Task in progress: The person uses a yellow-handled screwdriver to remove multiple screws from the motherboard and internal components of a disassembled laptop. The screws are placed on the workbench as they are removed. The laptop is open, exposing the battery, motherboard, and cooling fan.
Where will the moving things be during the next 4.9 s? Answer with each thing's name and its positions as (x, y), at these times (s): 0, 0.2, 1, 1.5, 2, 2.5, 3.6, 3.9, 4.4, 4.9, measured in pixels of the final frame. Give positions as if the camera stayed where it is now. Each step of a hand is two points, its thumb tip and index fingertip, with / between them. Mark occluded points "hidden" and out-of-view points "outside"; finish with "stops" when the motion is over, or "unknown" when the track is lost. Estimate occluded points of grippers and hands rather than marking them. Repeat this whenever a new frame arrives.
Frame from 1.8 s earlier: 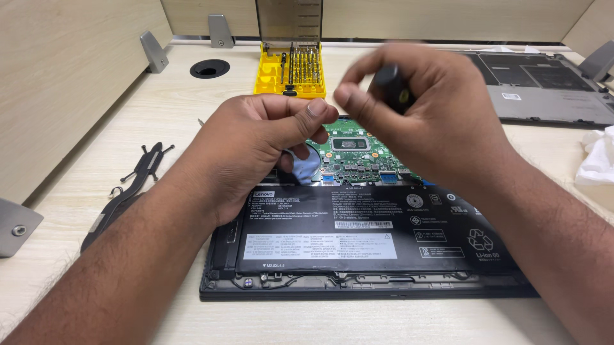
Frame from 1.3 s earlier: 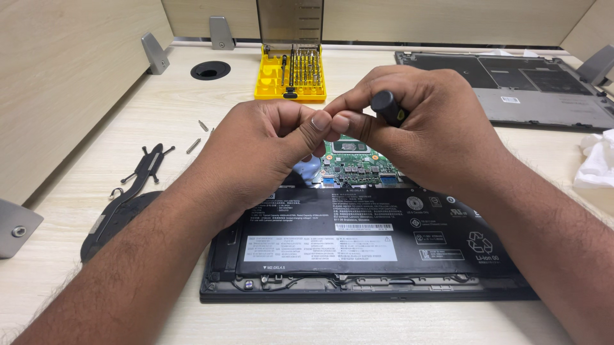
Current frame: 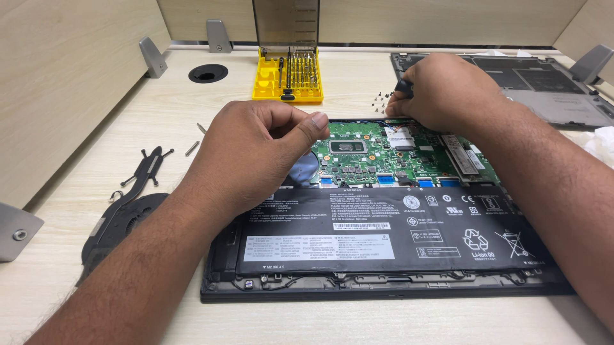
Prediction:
yellow and black screwdriver: (404, 89) (406, 91) (496, 74) (439, 80) (486, 62) (455, 76) (427, 95) (421, 96) (423, 95) (431, 95)
left hand: (323, 123)/(317, 141) (322, 121)/(316, 141) (304, 103)/(310, 127) (293, 110)/(302, 111) (275, 117)/(280, 75) (312, 137)/(311, 106) (306, 141)/(307, 114) stops
right hand: (390, 115)/(404, 105) (390, 117)/(408, 99) (481, 13)/(452, 29) (454, 37)/(428, 31) (517, 10)/(489, 36) (472, 33)/(465, 27) (433, 59)/(444, 36) (431, 55)/(434, 37) (443, 62)/(451, 53) (433, 72)/(463, 47)

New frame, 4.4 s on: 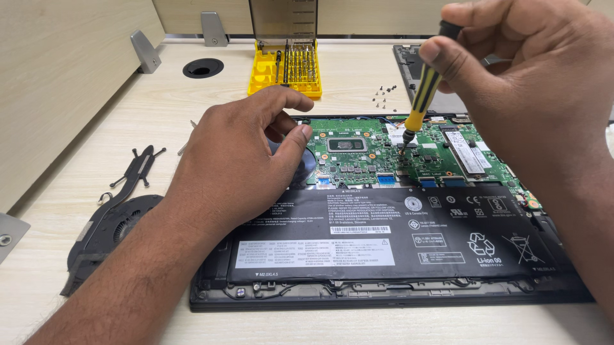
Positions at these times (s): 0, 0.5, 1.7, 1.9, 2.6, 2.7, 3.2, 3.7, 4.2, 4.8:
right hand: (447, 53)/(456, 43) (437, 63)/(470, 36) (423, 61)/(435, 24) (422, 61)/(452, 27) (432, 69)/(449, 33) (418, 69)/(452, 40) (416, 69)/(446, 30) (423, 64)/(448, 28) (420, 65)/(440, 25) (437, 57)/(458, 9)

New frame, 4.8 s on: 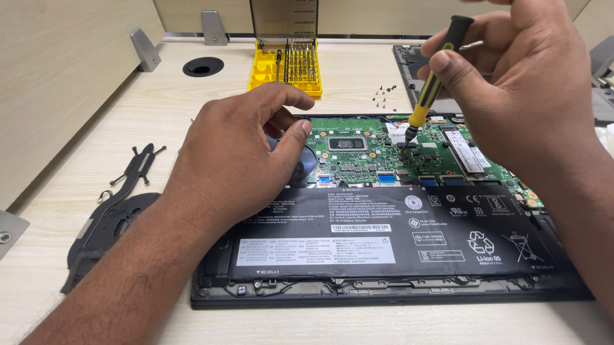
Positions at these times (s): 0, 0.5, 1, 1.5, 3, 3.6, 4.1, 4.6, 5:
yellow and black screwdriver: (432, 86) (428, 85) (428, 86) (428, 86) (425, 87) (442, 76) (480, 56) (435, 70) (429, 73)
small black screw: (403, 152) (403, 152) (403, 152) (402, 152) (402, 151) (408, 138) (425, 125) (368, 136) (364, 135)
left hand: (300, 133)/(300, 109) (301, 133)/(301, 111) (301, 133)/(302, 114) (300, 133)/(301, 116) (302, 131)/(302, 121) (302, 130)/(302, 119) (309, 136)/(304, 126) (366, 158)/(352, 146) (362, 148)/(352, 146)
right hand: (439, 56)/(460, 9) (434, 62)/(450, 8) (441, 52)/(453, 9) (443, 54)/(445, 35) (428, 58)/(441, 24) (457, 37)/(454, 32) outside/(496, 22) (487, 14)/(475, 2) (479, 17)/(467, 12)

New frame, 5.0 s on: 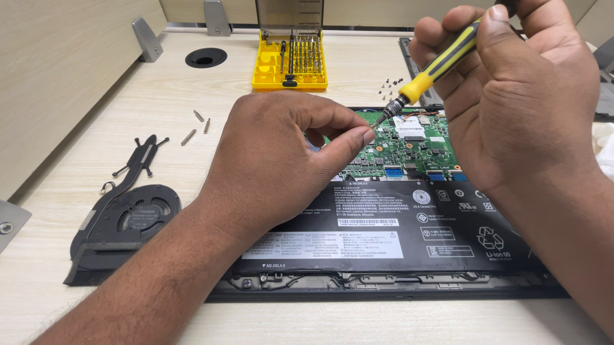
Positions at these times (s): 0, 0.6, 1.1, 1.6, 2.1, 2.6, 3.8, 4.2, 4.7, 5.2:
yellow and black screwdriver: (441, 64) (503, 43) (511, 36) (522, 36) (527, 47) (557, 61) (555, 97) (552, 97) (550, 100) (545, 102)
small black screw: (371, 128) hidden hidden (370, 96) stops
left hand: (369, 141)/(358, 140) (367, 64)/(368, 73) (361, 84)/(363, 86) (346, 79)/(349, 89) (336, 74)/(327, 73) (286, 58)/(300, 66) (333, 102)/(327, 99) (334, 108)/(329, 103) (335, 112)/(329, 108) (335, 115)/(329, 109)
right hand: (497, 4)/outside outside outside outside outside/(529, 5) (598, 4)/(561, 39) (605, 46)/(559, 74) (610, 50)/(575, 35) (607, 51)/(572, 31) (573, 68)/(579, 43)

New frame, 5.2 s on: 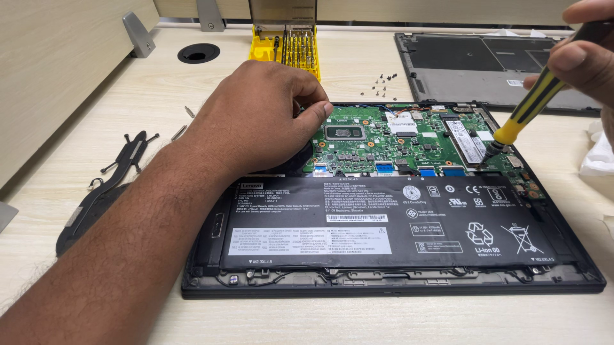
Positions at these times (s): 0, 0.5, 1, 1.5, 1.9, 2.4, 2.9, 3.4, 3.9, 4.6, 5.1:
yellow and black screwdriver: (535, 98) (535, 99) (539, 100) (536, 108) (532, 102) (536, 106) (544, 108) (548, 110) (543, 109) (543, 100) (546, 102)
small black screw: (479, 167) (477, 167) (480, 170) (478, 179) (479, 176) (480, 178) stops
right hand: (561, 64)/(568, 39) (567, 57)/(569, 28) (575, 65)/(565, 33) (567, 70)/(553, 67) (569, 56)/(540, 64) (575, 63)/(541, 65) (579, 63)/(553, 61) (572, 64)/(548, 64) (566, 67)/(559, 71) (568, 59)/(552, 68) (574, 56)/(553, 67)

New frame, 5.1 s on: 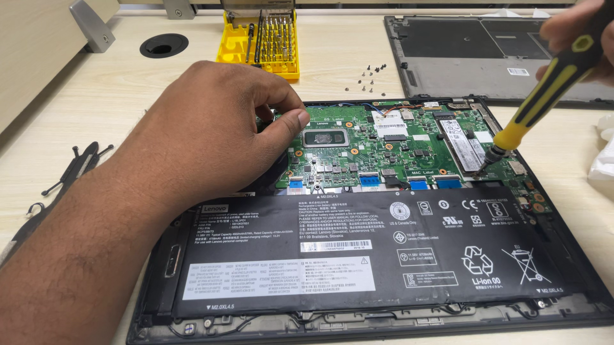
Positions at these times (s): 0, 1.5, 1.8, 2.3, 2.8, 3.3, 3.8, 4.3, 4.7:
yellow and black screwdriver: (545, 94) (569, 68) (547, 55) (545, 51) (549, 45) (552, 40) (551, 37) (545, 40) (507, 67)
small black screw: (477, 175) (471, 145) (426, 132) (409, 129) (409, 129) (379, 116) (355, 105) (335, 96) (335, 96)
left hand: (296, 122)/(291, 113) (309, 122)/(301, 112) (391, 162)/(371, 143) (410, 165)/(384, 152) (408, 154)/(387, 147) (316, 91)/(315, 80) (330, 98)/(329, 87) (315, 73)/(317, 66) (250, 68)/(251, 60)
right hand: (577, 43)/(553, 54) (608, 49)/(568, 41) (609, 76)/(564, 59) outside/(579, 62) unknown

